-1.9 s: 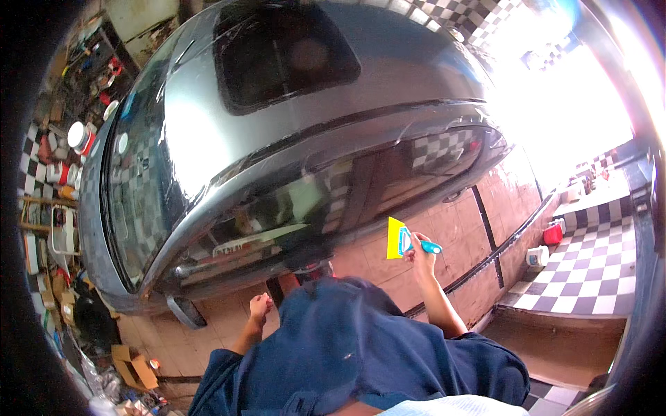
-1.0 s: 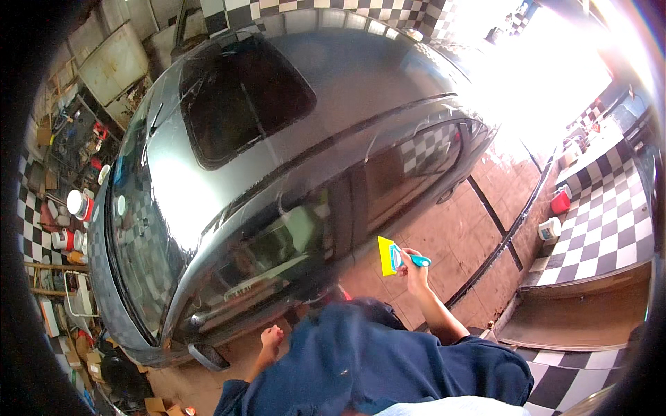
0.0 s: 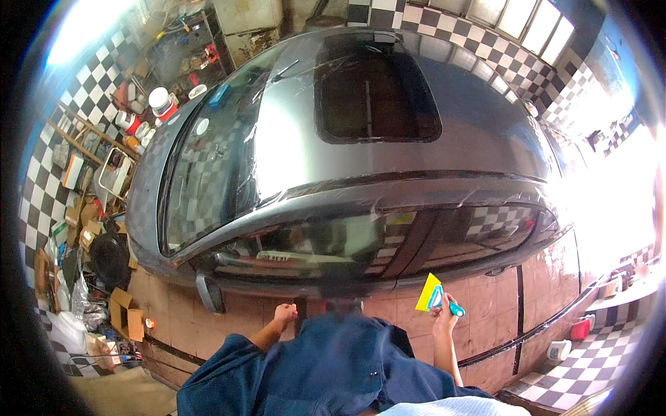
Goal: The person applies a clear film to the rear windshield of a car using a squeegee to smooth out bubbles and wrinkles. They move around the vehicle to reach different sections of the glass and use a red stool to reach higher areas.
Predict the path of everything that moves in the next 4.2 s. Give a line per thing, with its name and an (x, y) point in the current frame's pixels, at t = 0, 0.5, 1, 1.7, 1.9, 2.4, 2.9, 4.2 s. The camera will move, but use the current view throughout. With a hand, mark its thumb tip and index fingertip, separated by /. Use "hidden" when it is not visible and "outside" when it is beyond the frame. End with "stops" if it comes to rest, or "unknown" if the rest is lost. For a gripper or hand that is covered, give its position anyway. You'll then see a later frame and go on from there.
teal squeegee with yellow blade: (437, 297) (438, 297) (438, 297) (442, 268) (459, 217) (343, 188) (474, 178) (486, 142)
left hand: (295, 304)/(295, 309) (295, 305)/(295, 310) (297, 304)/(296, 309) (309, 294)/(309, 299) (301, 302)/(302, 306) (282, 336)/(283, 340) (284, 327)/(285, 331) (285, 305)/(285, 309)
right hand: (446, 296)/(446, 295) (448, 296)/(447, 295) (449, 295)/(449, 294) (458, 266)/(459, 265) (474, 216)/(476, 213) (355, 184)/(354, 185) (485, 173)/(482, 180) (398, 357)/(398, 357)

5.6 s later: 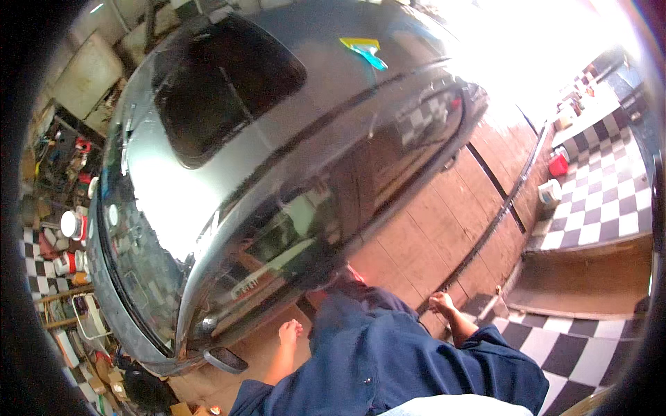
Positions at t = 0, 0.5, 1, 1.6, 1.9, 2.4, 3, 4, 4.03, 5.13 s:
left hand: (293, 320)/(297, 323) (293, 311)/(297, 315) (296, 314)/(300, 317) (297, 313)/(301, 317) (300, 315)/(305, 319) (302, 316)/(307, 320) (305, 316)/(310, 321) (303, 313)/(308, 318) stops
right hand: (430, 298)/(429, 301) (431, 286)/(431, 284) (432, 273)/(431, 273) (431, 271)/(431, 270) (433, 269)/(433, 270) (434, 266)/(433, 266) (434, 263)/(432, 263) (435, 266)/(434, 266) (435, 266)/(434, 266) (433, 272)/(436, 276)

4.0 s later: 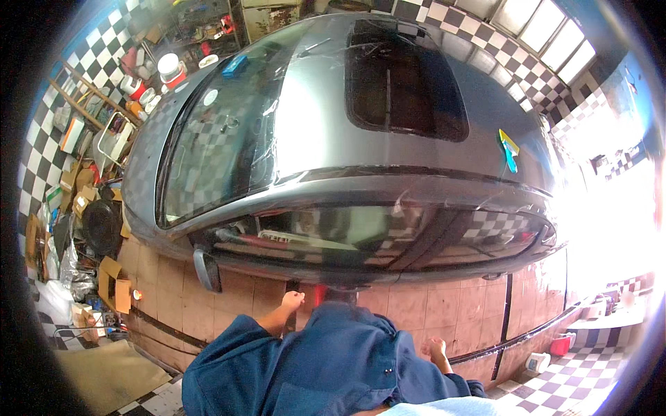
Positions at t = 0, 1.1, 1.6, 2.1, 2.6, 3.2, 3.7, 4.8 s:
right hand: (429, 340)/(428, 339) (424, 343)/(424, 347) (418, 350)/(418, 349) (423, 345)/(422, 345) (425, 346)/(424, 345) (424, 344)/(425, 344) (422, 345)/(422, 345) (427, 337)/(427, 338)

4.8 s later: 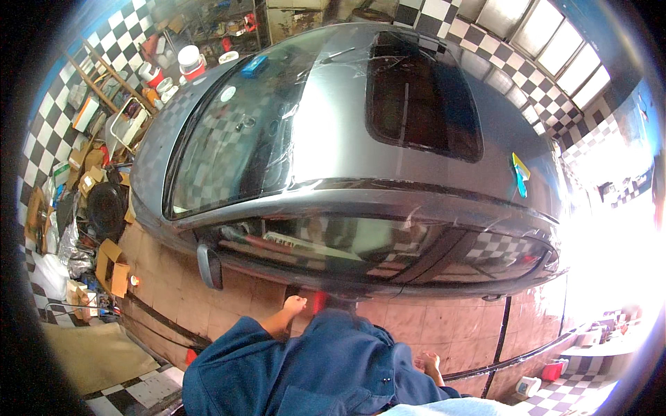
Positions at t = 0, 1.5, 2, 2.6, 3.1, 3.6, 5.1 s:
teal squeegee with yellow blade: (519, 174) hidden hidden (516, 164) (594, 236) (535, 327) (549, 330)
left hand: (306, 299)/(304, 305) (293, 296)/(291, 295) (340, 307)/(337, 305) (386, 320)/(385, 322) (406, 324)/(404, 327) (485, 305)/(482, 305) (544, 284)/(543, 285)
right hand: (423, 353)/(423, 354) (389, 344)/(388, 341) (453, 302)/(455, 298) (521, 175)/(517, 164) (596, 249)/(601, 241) (543, 320)/(544, 320) (552, 324)/(550, 327)

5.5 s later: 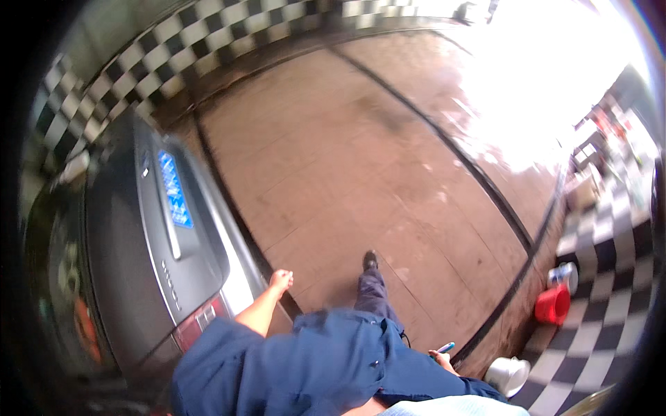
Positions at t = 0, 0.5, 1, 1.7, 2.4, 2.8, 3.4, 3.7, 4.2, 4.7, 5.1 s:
teal squeegee with yellow blade: (442, 350) (401, 158) (308, 111) (227, 79) (168, 99) (145, 109) (116, 131) (115, 131) (82, 174) (73, 190) (67, 208)
red plastic stool: hidden hidden hidden hidden (103, 232) (103, 232) (103, 232) (103, 232) (103, 232) (90, 238) (80, 251)
left hand: (292, 272)/(292, 276) (282, 255)/(285, 258) (252, 202)/(256, 204) (200, 123)/(201, 127) (144, 120)/(147, 122) (132, 154)/(134, 157) (115, 184)/(118, 183) (94, 199)/(96, 199) (101, 224)/(103, 228) (90, 233)/(91, 237) (79, 249)/(81, 253)
right hand: (429, 351)/(432, 353) (392, 154)/(395, 154) (326, 120)/(327, 119) (224, 81)/(224, 80) (190, 89)/(195, 87) (141, 112)/(143, 111) (113, 135)/(115, 133) (114, 135)/(115, 132) (82, 175)/(83, 174) (74, 191)/(75, 190) (67, 209)/(67, 209)

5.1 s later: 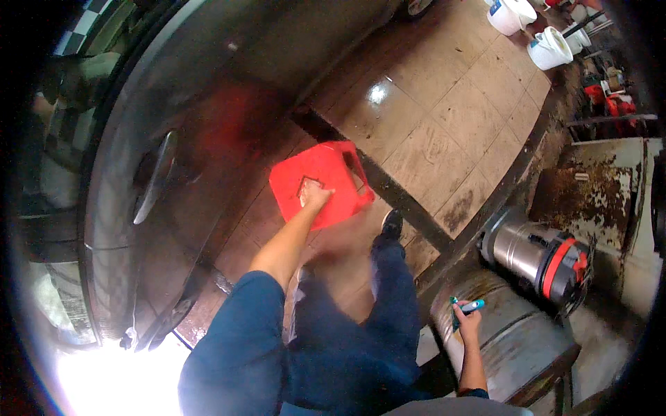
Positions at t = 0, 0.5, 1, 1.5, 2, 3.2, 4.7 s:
teal squeegee with yellow blade: (463, 311) (495, 295) (528, 149) outside hidden hidden hidden
red plastic stool: (318, 186) (359, 130) (361, 125) stops
left hand: (333, 190)/(315, 182) (379, 150)/(366, 141) (286, 151)/(282, 148) (230, 277)/(231, 279) (234, 256)/(236, 264) (158, 100)/(162, 108) unknown
right hand: (457, 307)/(460, 305) (486, 293)/(490, 290) (531, 147)/(531, 134) outside unknown

